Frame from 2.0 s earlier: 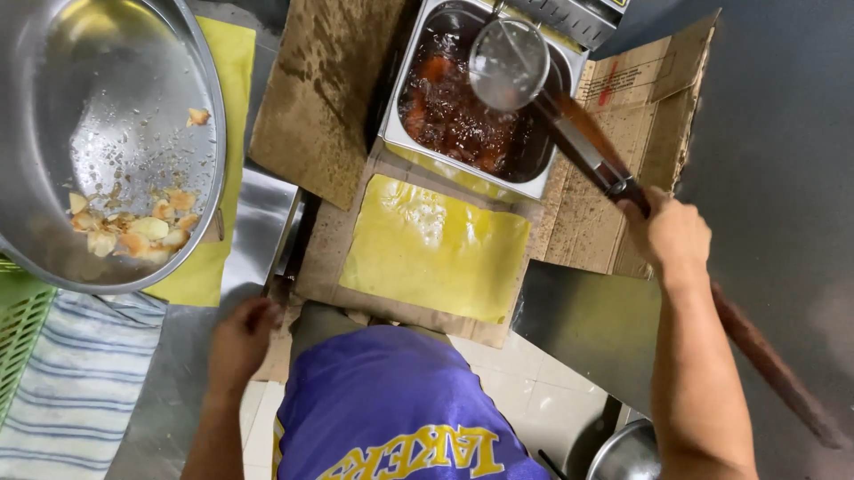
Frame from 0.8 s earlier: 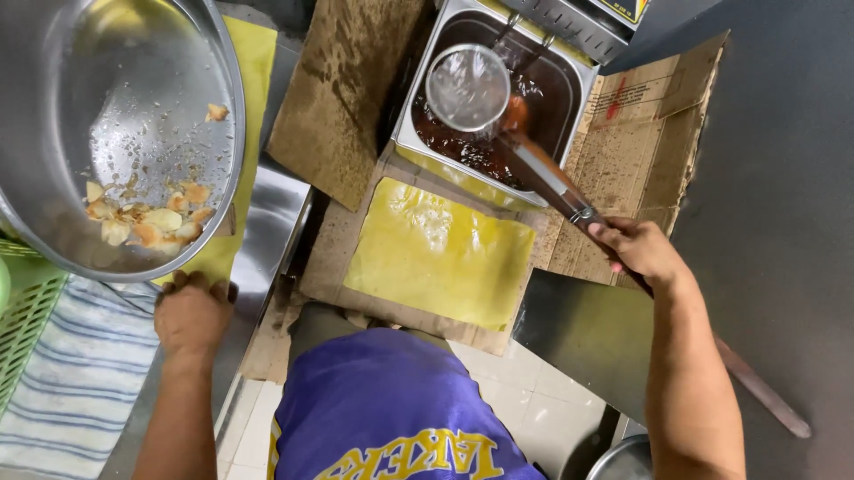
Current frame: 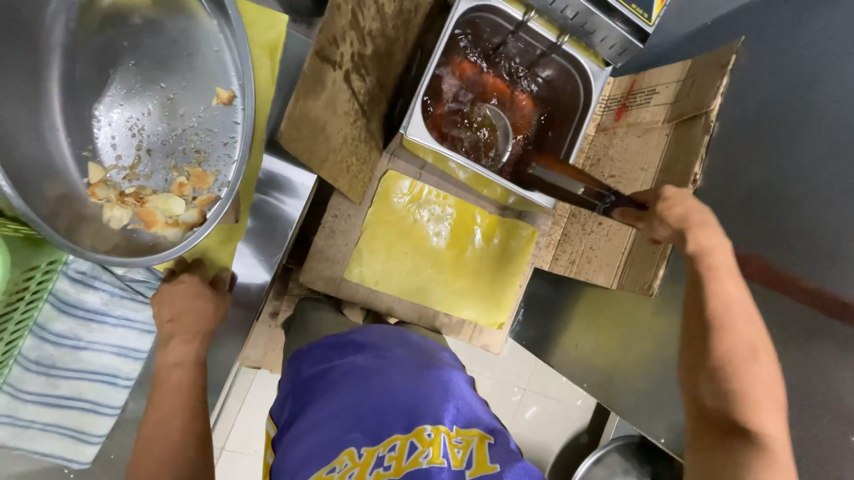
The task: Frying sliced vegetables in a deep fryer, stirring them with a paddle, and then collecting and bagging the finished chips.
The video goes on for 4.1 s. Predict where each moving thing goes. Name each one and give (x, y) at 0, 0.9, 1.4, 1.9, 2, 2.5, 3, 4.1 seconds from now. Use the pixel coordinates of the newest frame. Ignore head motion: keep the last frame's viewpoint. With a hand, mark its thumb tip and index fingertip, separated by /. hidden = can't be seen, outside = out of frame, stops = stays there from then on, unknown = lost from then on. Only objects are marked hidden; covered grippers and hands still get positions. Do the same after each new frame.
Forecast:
mesh skimmer tied to a wooden paddle: (608, 203) (644, 198) (573, 204) (572, 238) (569, 248) (546, 282) (539, 285) (365, 220)
left hand: (224, 276)/(206, 279) (221, 269)/(207, 285) (226, 273)/(208, 280) (229, 271)/(209, 281) (228, 270)/(207, 281) (220, 273)/(197, 272) (131, 257)/(122, 268) (170, 291)/(177, 292)
right hand: (614, 216)/(627, 210) (642, 210)/(659, 213) (576, 217)/(583, 216) (579, 250)/(579, 247) (576, 262)/(573, 265) (547, 295)/(543, 303) (539, 299)/(535, 303) (376, 249)/(385, 221)

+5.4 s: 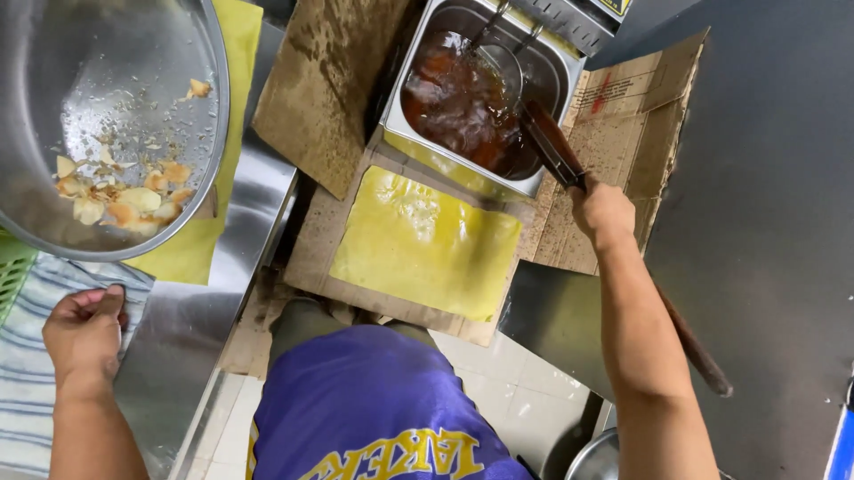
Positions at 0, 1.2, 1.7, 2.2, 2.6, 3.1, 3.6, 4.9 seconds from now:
mesh skimmer tied to a wooden paddle: (576, 180) (636, 152) (600, 183) (536, 191) (574, 199) (611, 173) (589, 192) (575, 191)
right hand: (576, 189)/(583, 190) (633, 169)/(645, 149) (595, 200)/(603, 204) (540, 217)/(541, 200) (570, 228)/(583, 194) (633, 184)/(619, 165) (597, 216)/(589, 184) (578, 213)/(577, 180)

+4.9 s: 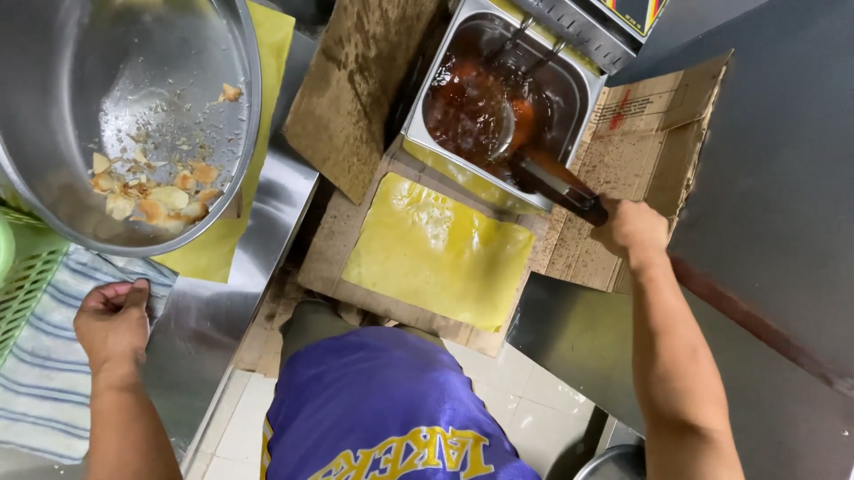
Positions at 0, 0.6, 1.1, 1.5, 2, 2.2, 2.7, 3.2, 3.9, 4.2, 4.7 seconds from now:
mesh skimmer tied to a wooden paddle: (594, 209) (579, 223) (641, 186) (564, 203) (567, 213) (607, 215) (629, 206) (570, 207) (663, 172) (652, 172) (575, 210)
right hand: (596, 232)/(596, 199) (577, 250)/(584, 215) (654, 201)/(651, 172) (566, 226)/(565, 207) (558, 239)/(569, 213) (597, 243)/(619, 206) (640, 226)/(635, 200) (573, 236)/(570, 208) (672, 187)/(671, 151) (676, 186)/(663, 171) (578, 238)/(575, 211)

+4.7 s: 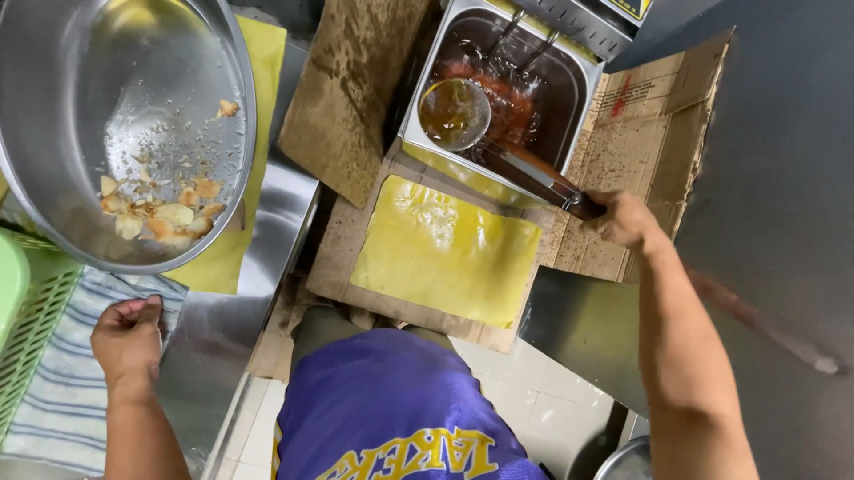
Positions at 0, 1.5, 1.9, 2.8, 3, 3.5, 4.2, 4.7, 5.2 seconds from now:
mesh skimmer tied to a wooden paddle: (576, 201) (532, 268) (518, 262) (351, 202) (365, 196) (489, 217) (602, 203) (584, 183) (609, 193)
right hand: (580, 230)/(577, 202) (519, 289)/(530, 274) (500, 291)/(536, 240) (394, 218)/(353, 194) (397, 227)/(370, 189) (483, 251)/(501, 204) (615, 224)/(610, 187) (591, 199)/(589, 166) (619, 209)/(608, 176)

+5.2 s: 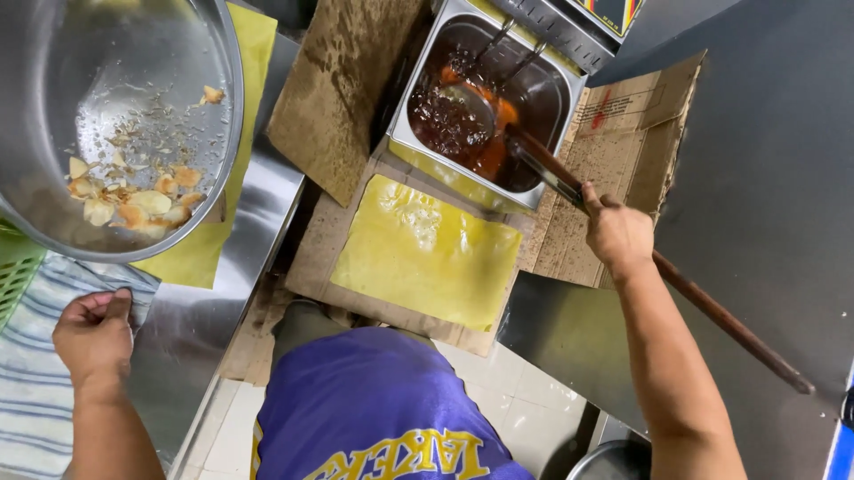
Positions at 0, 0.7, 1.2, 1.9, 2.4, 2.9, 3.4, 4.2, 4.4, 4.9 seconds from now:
mesh skimmer tied to a wooden paddle: (587, 200) (598, 193) (612, 206) (551, 216) (616, 184) (594, 205) (590, 222) (526, 304) (513, 303) (346, 312)
left hand: (123, 289)/(115, 299) (123, 290)/(113, 298) (122, 291)/(114, 299) (123, 288)/(113, 297) (122, 287)/(113, 296) (125, 289)/(113, 299) (125, 290)/(112, 299) (141, 293)/(128, 288) (150, 294)/(137, 286) (150, 323)/(145, 311)
right hand: (597, 216)/(586, 184) (609, 216)/(604, 178) (626, 222)/(611, 190) (553, 239)/(551, 216) (630, 200)/(621, 170) (602, 229)/(588, 205) (595, 249)/(591, 220) (508, 323)/(537, 303) (494, 320)/(517, 304) (339, 360)/(372, 307)

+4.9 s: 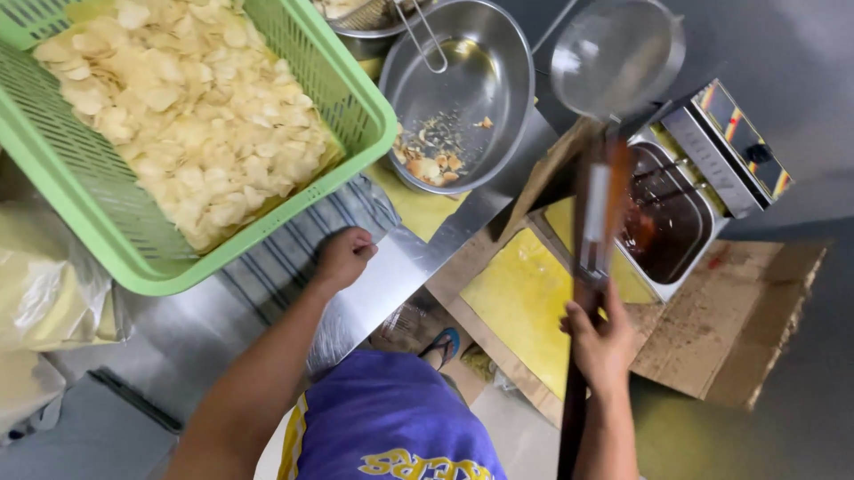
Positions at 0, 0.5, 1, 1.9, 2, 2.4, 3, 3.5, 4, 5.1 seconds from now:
mesh skimmer tied to a wooden paddle: (590, 273) (493, 201) (448, 181) (430, 175) stops
wire fry basket of sliced chips: (374, 11) (374, 11) (374, 11) (374, 11) (374, 11) outside (649, 8) (739, 194) (694, 201) hidden
left hand: (374, 248)/(370, 240) (371, 246)/(370, 238) (366, 241)/(365, 236) (300, 262)/(309, 269) (299, 260)/(309, 268) (300, 256)/(310, 265) (298, 262)/(301, 267) (283, 275)/(281, 279) (280, 335)/(280, 332) outside
right hand: (574, 305)/(610, 277) (491, 241)/(500, 203) (433, 210)/(459, 189) (431, 15)/(446, 4) (419, 4)/(422, 2) outside (716, 144)/(705, 144) (740, 238)/(747, 245) (691, 250)/(701, 261) (355, 298)/(357, 280)

